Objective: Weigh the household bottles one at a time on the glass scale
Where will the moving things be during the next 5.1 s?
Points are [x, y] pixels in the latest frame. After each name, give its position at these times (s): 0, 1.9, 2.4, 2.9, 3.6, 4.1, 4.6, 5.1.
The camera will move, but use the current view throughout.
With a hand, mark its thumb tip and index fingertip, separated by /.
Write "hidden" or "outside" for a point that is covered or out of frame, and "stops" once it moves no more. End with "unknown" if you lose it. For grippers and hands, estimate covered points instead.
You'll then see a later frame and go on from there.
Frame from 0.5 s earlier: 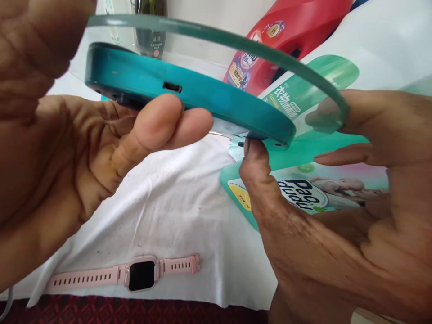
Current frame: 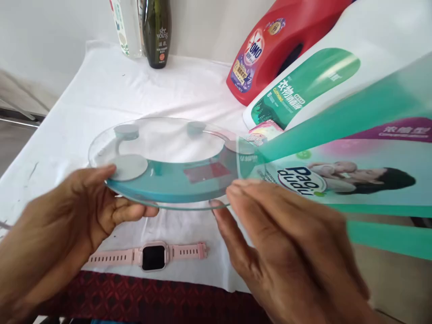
round glass scale: [179, 162] [165, 192] stops
green Paodudu detergent bottle: [344, 176] hidden [287, 46] [272, 69] [270, 72] stops
left hand: [123, 166]/[133, 164] [71, 159]/[68, 138] [103, 169]/[106, 148] [103, 172]/[108, 152] [103, 166]/[107, 150] stops

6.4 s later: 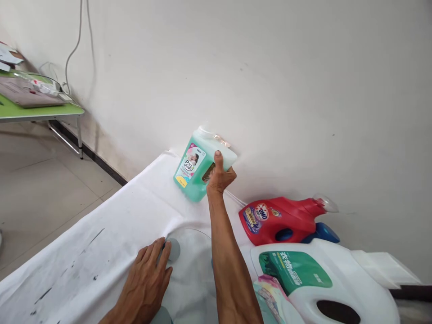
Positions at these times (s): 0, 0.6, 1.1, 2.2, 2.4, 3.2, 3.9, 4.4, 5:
pack of wet wipes: [275, 302] [275, 302] [272, 318] [220, 318] [220, 318] [220, 318] [220, 318] [210, 308] [166, 194]
right hand: [222, 152]/[217, 159] [250, 224]/[272, 218] outside/[293, 313] outside outside outside outside outside/[232, 298] [172, 206]/[189, 194]

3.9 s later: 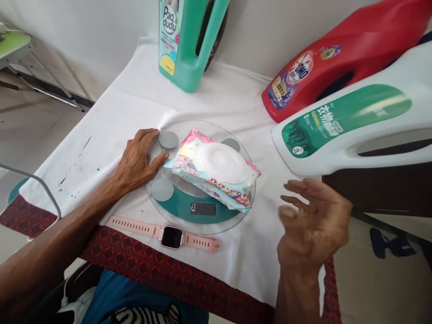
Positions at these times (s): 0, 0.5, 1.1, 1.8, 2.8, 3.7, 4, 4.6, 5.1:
pack of wet wipes: [213, 170] [207, 168] [133, 81] [146, 72] stops
white disinfectant bottle with green label: [358, 121] [358, 121] [358, 121] [358, 121] hidden [283, 111] [288, 111] stops
left hand: [166, 153]/[161, 135] [163, 154]/[161, 136] [162, 154]/[160, 137] [161, 151]/[157, 135] [160, 153]/[158, 138] [164, 152]/[161, 139] [167, 149]/[163, 138] [169, 151]/[163, 138] [159, 145]/[153, 147]
right hand: [268, 197]/[295, 176] [206, 184]/[231, 156] [142, 89]/[161, 64] [373, 75]/outside unknown

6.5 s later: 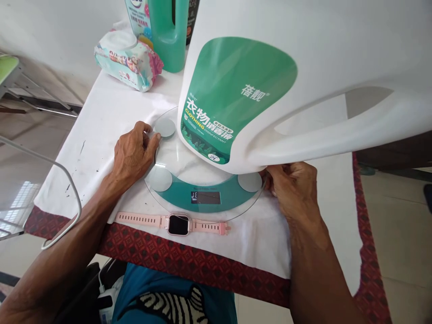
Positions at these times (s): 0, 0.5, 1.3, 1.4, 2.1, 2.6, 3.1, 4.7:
white disinfectant bottle with green label: [283, 86] [283, 86] hidden hidden outside outside stops
right hand: [260, 160]/[265, 174] [369, 151]/[329, 135] unknown

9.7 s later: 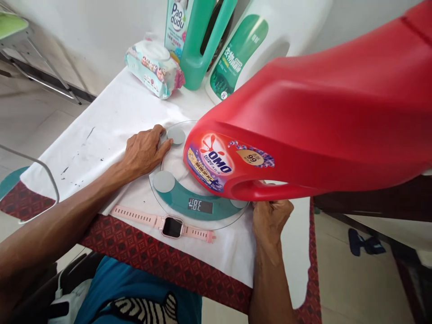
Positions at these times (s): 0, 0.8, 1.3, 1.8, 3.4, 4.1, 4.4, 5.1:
red OMO detergent bottle: [307, 131] [307, 131] [286, 149] [313, 7] [215, 48] stops
blue plastic bottle: hidden outside outside outside hidden [264, 147] [259, 159] [250, 155]
left hand: [169, 140]/[164, 137] [168, 139]/[163, 139] [167, 142]/[163, 141] [170, 145]/[166, 148] [172, 140]/[167, 139] [171, 143]/[165, 139] [171, 144]/[165, 139] [173, 142]/[166, 136]
right hand: [255, 185]/[261, 205] [370, 197]/[293, 174] [336, 155]/[327, 196] outside/[332, 38] unknown

